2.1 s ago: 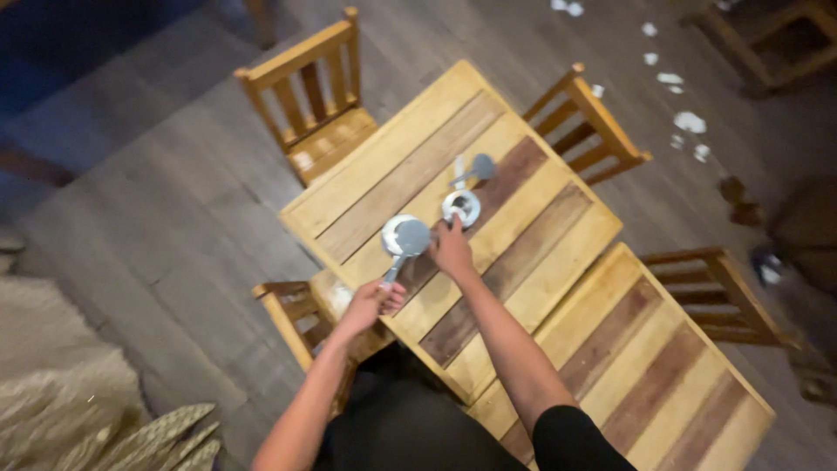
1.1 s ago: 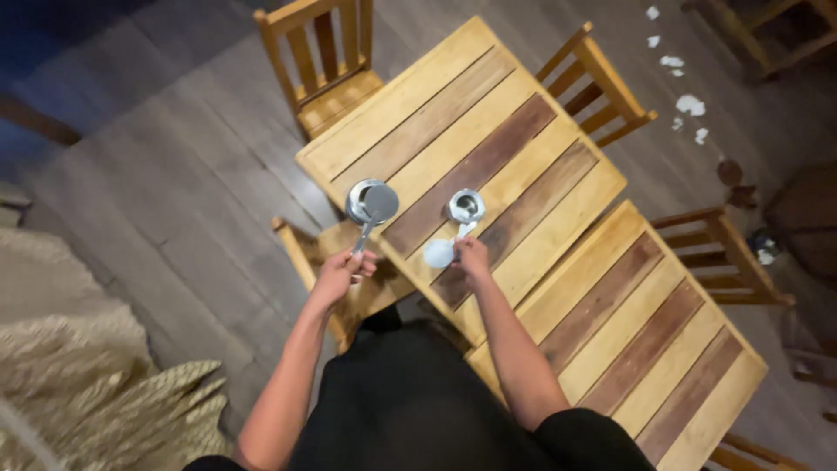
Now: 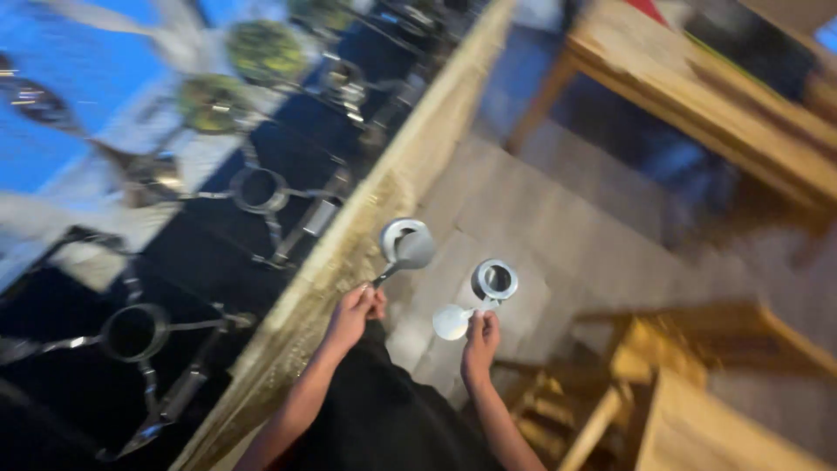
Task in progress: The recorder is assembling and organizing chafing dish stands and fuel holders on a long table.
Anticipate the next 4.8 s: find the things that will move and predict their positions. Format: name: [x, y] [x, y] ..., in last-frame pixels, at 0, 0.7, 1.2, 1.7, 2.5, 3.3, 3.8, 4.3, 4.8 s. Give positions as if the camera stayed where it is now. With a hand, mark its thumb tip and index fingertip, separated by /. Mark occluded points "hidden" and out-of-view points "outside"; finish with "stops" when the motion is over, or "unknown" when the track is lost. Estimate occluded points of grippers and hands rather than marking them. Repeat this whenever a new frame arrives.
steel fuel holder with swivel lid: [405, 243] [250, 175] [256, 199] [263, 199] [259, 200] [259, 193] [247, 182] stops
steel fuel holder with swivel lid: [494, 280] [364, 119] [325, 111] [320, 143] [322, 157] [315, 179] [302, 193] [286, 181] [283, 164]
rectangular metal chafing dish stand: [259, 194] [259, 194] [259, 194] [259, 194] [259, 194] [259, 194] [255, 195] [246, 180] [243, 176]
left hand: [369, 287]/[379, 299] [265, 200]/[281, 195] [281, 228]/[272, 230] [296, 211]/[302, 210] [289, 213]/[296, 213] [286, 208]/[280, 211] [310, 248]/[305, 230] [279, 241]/[284, 221] [282, 221]/[272, 201]
right hand: [478, 314]/[474, 318] [393, 157]/[395, 163] [368, 139]/[368, 147] [368, 155]/[371, 165] [366, 163]/[369, 170] [357, 179]/[353, 187] [344, 191]/[340, 202] [329, 185]/[327, 193] [336, 177]/[340, 188]

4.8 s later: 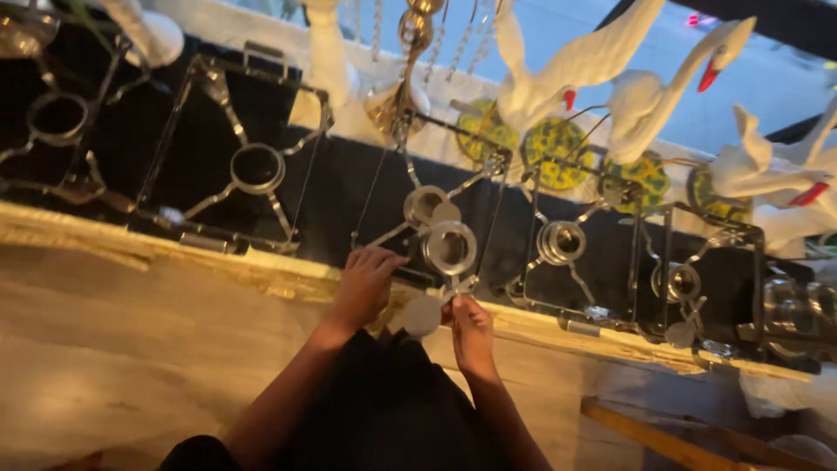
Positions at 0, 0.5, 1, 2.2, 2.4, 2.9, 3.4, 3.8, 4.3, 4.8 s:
steel fuel holder with swivel lid: [449, 247] [375, 263] [310, 237] [221, 223] [238, 196] [272, 172] [260, 169] [268, 177] [259, 170] [241, 157]
left hand: [389, 278]/[405, 262] [352, 328]/[347, 320] [231, 290]/[234, 289] [94, 228]/[101, 217] [121, 207]/[125, 195] [139, 149]/[148, 130] [177, 176]/[189, 164] [196, 189]/[209, 156] [180, 176]/[194, 151] [169, 182]/[173, 160]
right hand: [458, 302]/[449, 311] [400, 316]/[401, 321] [320, 301]/[321, 283] [204, 288]/[218, 277] [216, 250]/[222, 247] [245, 197]/[251, 199] [249, 200]/[247, 206] [251, 208]/[255, 202] [234, 190]/[250, 188] [198, 201]/[205, 191]

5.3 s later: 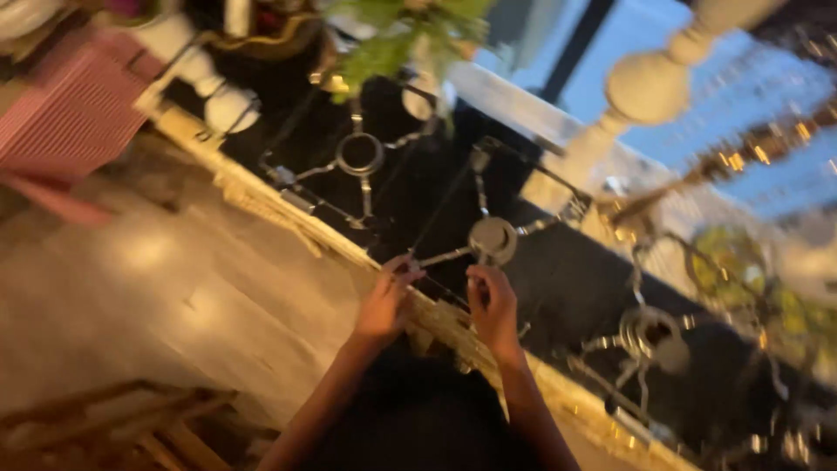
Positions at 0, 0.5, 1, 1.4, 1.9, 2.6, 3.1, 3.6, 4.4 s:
left hand: [413, 294]/[421, 273] [344, 289]/[339, 264] [208, 279]/[198, 254] [135, 345]/[116, 331] [38, 333]/[3, 332] outside outside outside outside
right hand: [470, 283]/[471, 273] [381, 280]/[374, 270] [226, 277]/[225, 267] [157, 321]/[158, 318] [35, 300]/[31, 308] outside outside outside outside

